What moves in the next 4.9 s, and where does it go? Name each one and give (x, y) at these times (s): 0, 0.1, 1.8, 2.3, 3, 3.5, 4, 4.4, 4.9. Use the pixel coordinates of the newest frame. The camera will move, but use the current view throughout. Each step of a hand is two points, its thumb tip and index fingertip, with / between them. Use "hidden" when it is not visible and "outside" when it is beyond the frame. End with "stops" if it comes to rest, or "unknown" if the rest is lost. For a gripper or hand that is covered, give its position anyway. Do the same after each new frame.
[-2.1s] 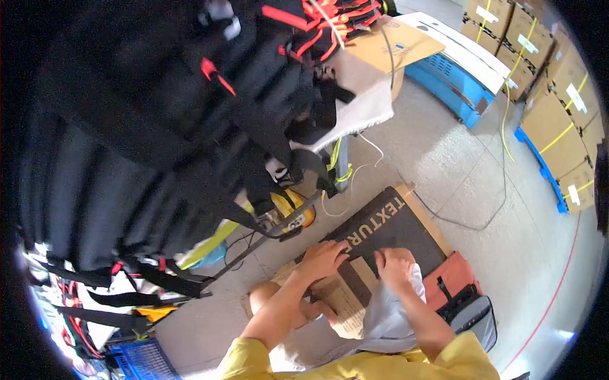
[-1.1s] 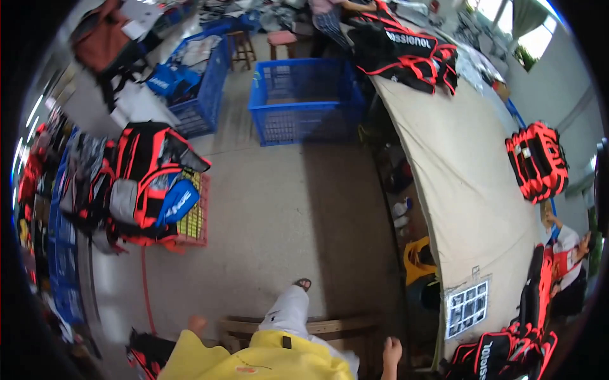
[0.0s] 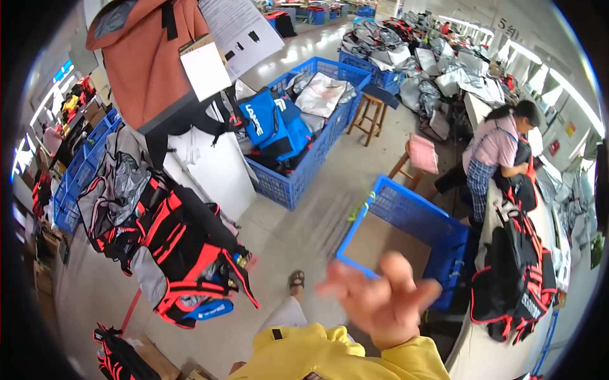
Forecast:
inside-out white, silver and pink bag with black trim: hidden hidden (373, 44) (373, 44) (373, 44) (374, 40) (371, 47) (372, 73) (383, 67)
left hand: (240, 367)/(235, 366) (239, 362)/(235, 362) (377, 101)/(374, 105) (387, 106)/(377, 103) (363, 73)/(363, 76) (374, 46)/(369, 50) (361, 52)/(360, 50) (343, 64)/(338, 66) (375, 60)/(371, 60)
right hand: (419, 284)/(382, 259) (447, 272)/(403, 237) (446, 172)/(444, 178) (454, 127)/(453, 130) (421, 101)/(421, 104) (410, 105)/(411, 107) (405, 75)/(414, 73) (392, 76)/(393, 78) (378, 69)/(378, 67)

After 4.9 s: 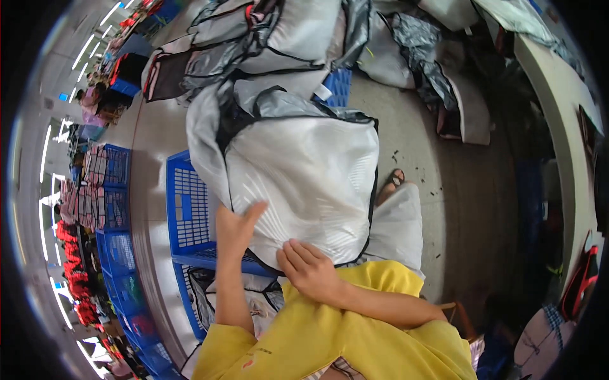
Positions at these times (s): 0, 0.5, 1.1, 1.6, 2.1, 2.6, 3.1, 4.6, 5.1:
inside-out white, silver and pink bag with black trim: (295, 180) (279, 186) (275, 197) (281, 197) (282, 201) (269, 203) (277, 201) (291, 192) (291, 182)
left hand: (245, 197)/(235, 183) (229, 209)/(223, 202) (236, 222)/(231, 212) (246, 220)/(242, 209) (252, 231)/(249, 218) (238, 242)/(235, 232) (225, 160)/(220, 146) (247, 242)/(249, 242) (262, 249)/(259, 246)
right hand: (293, 267)/(285, 250) (356, 206)/(357, 201) (352, 281)/(341, 268) outside (351, 133)/(349, 129) (319, 149)/(326, 161) (335, 149)/(343, 165) (360, 145)/(353, 155) (363, 150)/(360, 157)

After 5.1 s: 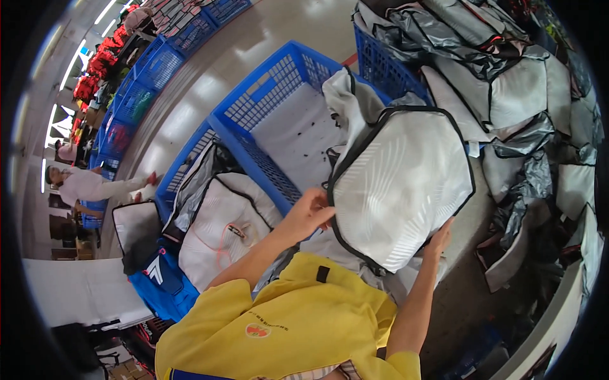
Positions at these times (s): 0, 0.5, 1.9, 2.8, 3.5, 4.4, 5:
inside-out white, silver and pink bag with black trim: (398, 182) (393, 185) (394, 227) (431, 194) (423, 189) (417, 195) (393, 184)
left hand: (334, 210)/(329, 203) (336, 234)/(342, 215) (458, 108)/(454, 87) (363, 170)/(360, 178) (369, 168)/(364, 175) (354, 173)/(354, 181) (332, 186)/(334, 189)
right hand: (453, 217)/(440, 215) (448, 221)/(436, 218) (493, 276)/(487, 279) (473, 271)/(464, 272) (467, 267)/(462, 267) (466, 271)/(464, 266) (431, 252)/(429, 255)

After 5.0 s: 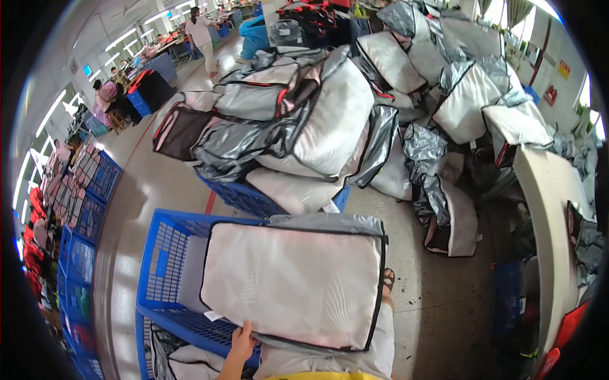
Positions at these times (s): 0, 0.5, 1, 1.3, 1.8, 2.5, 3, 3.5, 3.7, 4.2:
inside-out white, silver and pink bag with black trim: (293, 283) (286, 308) (295, 284) (295, 265) (308, 274) (321, 236) (285, 233) (285, 230) (289, 228) (290, 230)
left hand: (247, 321)/(253, 320) (251, 338)/(249, 335) (265, 318)/(262, 320) (265, 303)/(269, 310) (262, 327)/(267, 329) (309, 285)/(313, 299) (253, 280)/(247, 275) (260, 276)/(260, 274) (254, 274)/(259, 273) (252, 278)/(251, 277)
right hand: (384, 289)/(386, 292) (394, 202)/(392, 206) (390, 236)/(390, 240) (423, 255)/(418, 259) (396, 265)/(397, 263) (422, 247)/(426, 249) (273, 271)/(259, 251) (254, 264)/(249, 261) (254, 265)/(252, 263) (249, 268)/(254, 265)

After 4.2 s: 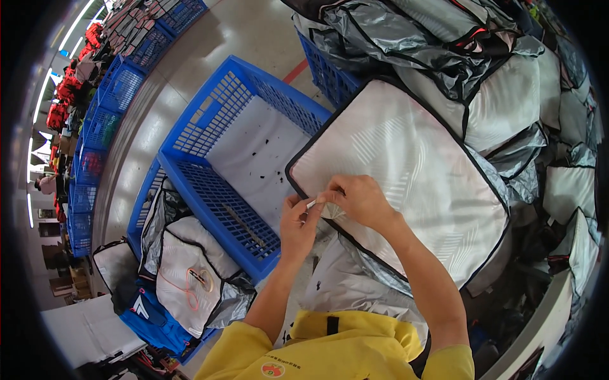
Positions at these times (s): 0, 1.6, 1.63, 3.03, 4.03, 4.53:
inside-out white, silver and pink bag with black trim: (402, 185) (403, 198) (405, 198) (405, 220) (421, 234) (422, 239)
left hand: (320, 205)/(319, 200) (296, 208)/(299, 205) (295, 207)/(297, 204) (313, 159)/(296, 153) (293, 202)/(283, 187) (372, 298)/(392, 283)
right hand: (327, 195)/(334, 194) outside outside (483, 249)/(477, 244) (432, 304)/(440, 295) (446, 326)/(458, 320)

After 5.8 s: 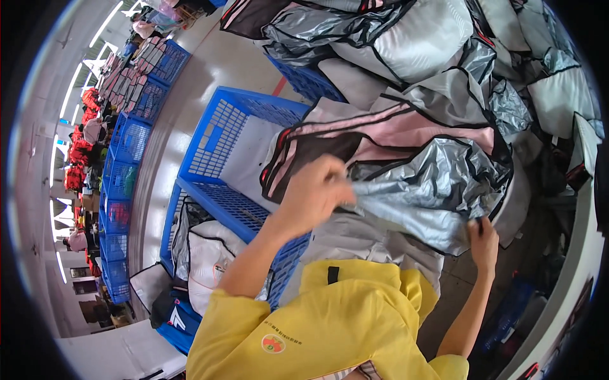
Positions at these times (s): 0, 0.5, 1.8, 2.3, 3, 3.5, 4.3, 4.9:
inside-out white, silver and pink bag with black trim: (395, 161) (395, 173) (409, 182) (404, 179) (410, 175) (417, 178) (379, 172) (369, 172)
left hand: (349, 199)/(348, 195) (344, 239)/(340, 233) (343, 188)/(342, 186) (303, 177)/(302, 175) (301, 179)/(297, 177) (430, 226)/(454, 210) (427, 258)/(439, 240) (289, 140)/(292, 143)
right hand: (474, 219)/(479, 230) (374, 262)/(367, 249) outside outside (500, 191)/(505, 184) (481, 226)/(485, 221) (474, 165)/(480, 146) (383, 243)/(371, 233)

